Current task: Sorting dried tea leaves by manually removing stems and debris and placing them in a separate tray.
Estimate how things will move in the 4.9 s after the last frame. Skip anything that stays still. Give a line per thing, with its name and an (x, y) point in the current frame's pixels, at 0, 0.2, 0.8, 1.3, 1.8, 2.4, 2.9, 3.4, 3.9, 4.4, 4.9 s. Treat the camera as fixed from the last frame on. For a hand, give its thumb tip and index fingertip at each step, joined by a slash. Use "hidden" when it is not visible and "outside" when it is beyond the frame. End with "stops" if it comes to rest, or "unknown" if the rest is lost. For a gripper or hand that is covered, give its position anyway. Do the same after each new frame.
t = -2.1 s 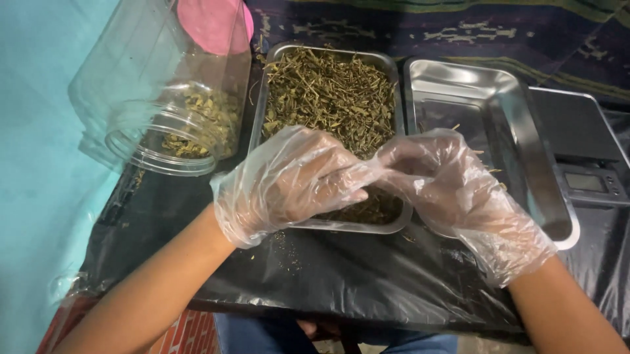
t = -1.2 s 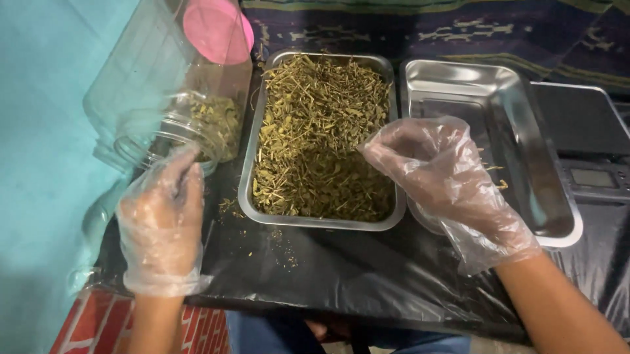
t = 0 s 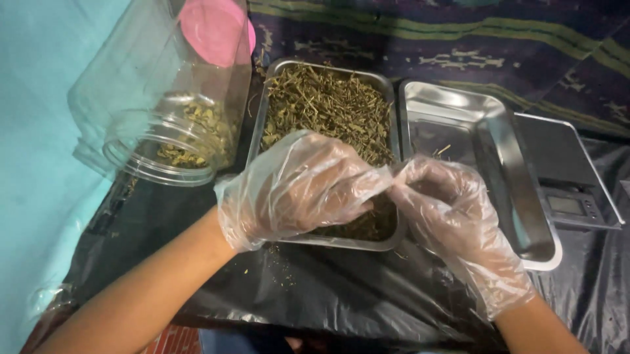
left hand: (374, 191)/(388, 169) (370, 181)/(397, 174) (186, 172)/(172, 179) (180, 160)/(180, 135) (292, 203)/(300, 202) (389, 198)/(410, 171) (393, 200)/(422, 187) (224, 196)/(224, 199) (179, 158)/(187, 165) (275, 208)/(279, 205) (332, 189)/(336, 177)
right hand: (391, 188)/(396, 199) (388, 196)/(387, 197) (416, 181)/(418, 182) (400, 179)/(404, 172) (383, 196)/(378, 180) (401, 190)/(400, 197) (393, 211)/(427, 174) (412, 187)/(396, 197) stops

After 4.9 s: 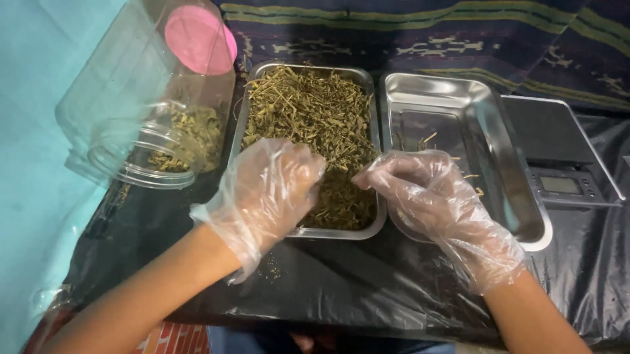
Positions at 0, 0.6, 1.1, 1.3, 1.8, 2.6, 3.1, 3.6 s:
left hand: (307, 181)/(311, 170) (344, 164)/(336, 172) (336, 172)/(319, 184) (303, 164)/(316, 148) (292, 159)/(301, 152) (318, 156)/(328, 155) (302, 149)/(320, 156) (318, 161)/(314, 156)
right hand: (370, 175)/(359, 183) (353, 178)/(358, 171) (377, 165)/(383, 162) (438, 123)/(428, 133) (334, 203)/(347, 183) (329, 186)/(343, 191) (348, 167)/(352, 170) (379, 169)/(379, 172)

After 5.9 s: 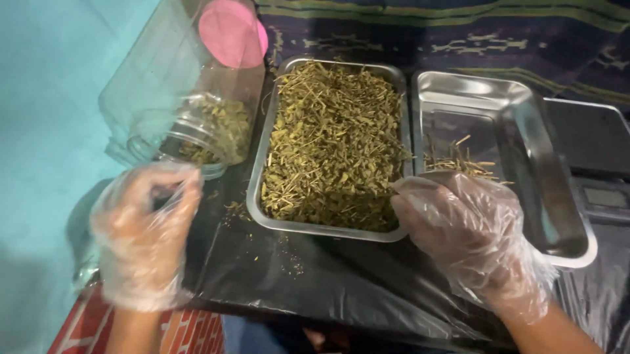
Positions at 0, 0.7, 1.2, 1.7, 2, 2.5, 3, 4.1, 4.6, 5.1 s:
small dried tea sprig: hidden hidden (346, 172) (352, 171) (360, 172) (379, 193) (400, 183) (395, 183) (398, 185) (398, 188)
left hand: (198, 171)/(186, 173) (338, 194)/(343, 165) (343, 175)/(347, 164) (338, 174)/(355, 163) (353, 179)/(362, 160) (377, 199)/(371, 192) (355, 188)/(353, 177) (258, 192)/(262, 190) (324, 188)/(328, 170) (305, 184)/(304, 179)
right hand: (399, 195)/(409, 189) (402, 191)/(410, 189) (397, 194)/(406, 191) (399, 189)/(404, 182) (396, 193)/(401, 180) (385, 200)/(390, 191) (422, 195)/(407, 185) (424, 211)/(403, 194) (416, 198)/(410, 184) (427, 201)/(401, 191)

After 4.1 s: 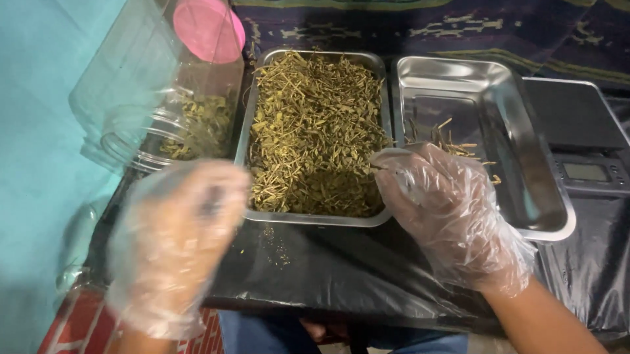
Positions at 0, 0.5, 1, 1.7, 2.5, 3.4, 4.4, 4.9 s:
left hand: (236, 183)/(240, 181) (303, 177)/(307, 159) (280, 172)/(278, 167) (167, 140)/(173, 149) (298, 122)/(271, 126) (309, 153)/(315, 162) (323, 163)/(320, 172) (329, 163)/(346, 172)
right hand: (403, 194)/(380, 178) (393, 181)/(386, 167) (406, 184)/(378, 175) (398, 184)/(381, 172) (373, 178)/(374, 176) (406, 155)/(447, 110) (380, 170)/(383, 174) (372, 180)/(375, 175)

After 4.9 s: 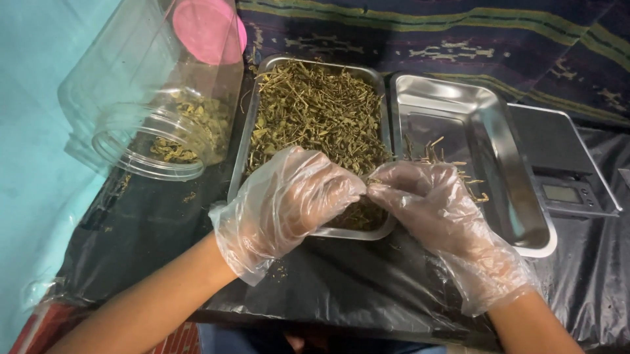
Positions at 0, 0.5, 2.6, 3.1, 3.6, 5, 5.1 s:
left hand: (339, 174)/(357, 184) (348, 177)/(346, 172) (268, 201)/(283, 179) (269, 171)/(285, 161) (277, 168)/(277, 175) (328, 134)/(327, 139) (328, 135)/(329, 143)
right hand: (372, 192)/(375, 186) (378, 183)/(371, 163) (417, 234)/(367, 196) (380, 190)/(375, 187) (377, 192)/(373, 192) (517, 136)/(490, 155) (464, 146)/(452, 163)

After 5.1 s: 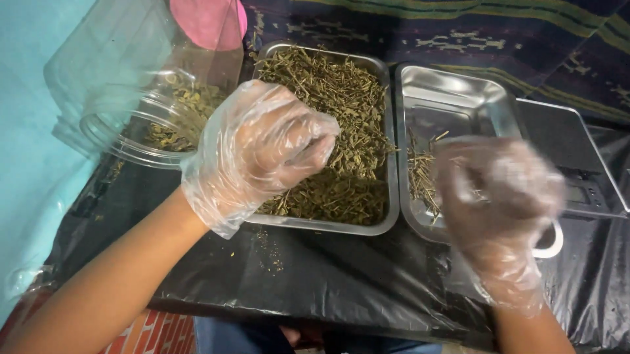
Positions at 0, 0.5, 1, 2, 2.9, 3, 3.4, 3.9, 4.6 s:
pale dried tea stem: hidden hidden hidden hidden hidden hidden hidden (331, 165) (351, 163)
left hand: (327, 124)/(328, 132) (341, 165)/(341, 167) (350, 188)/(344, 175) (170, 142)/(170, 149) (191, 182)/(195, 178) (194, 184)/(197, 180) (195, 185)/(199, 185) (197, 186)/(203, 191) (199, 189)/(202, 193)
right hand: (470, 140)/(457, 158) (368, 196)/(367, 179) (364, 202)/(367, 190) (367, 200)/(369, 190) (282, 178)/(275, 176) (275, 177)/(272, 174) (284, 174)/(289, 177) (343, 166)/(340, 166) (359, 173)/(360, 172)

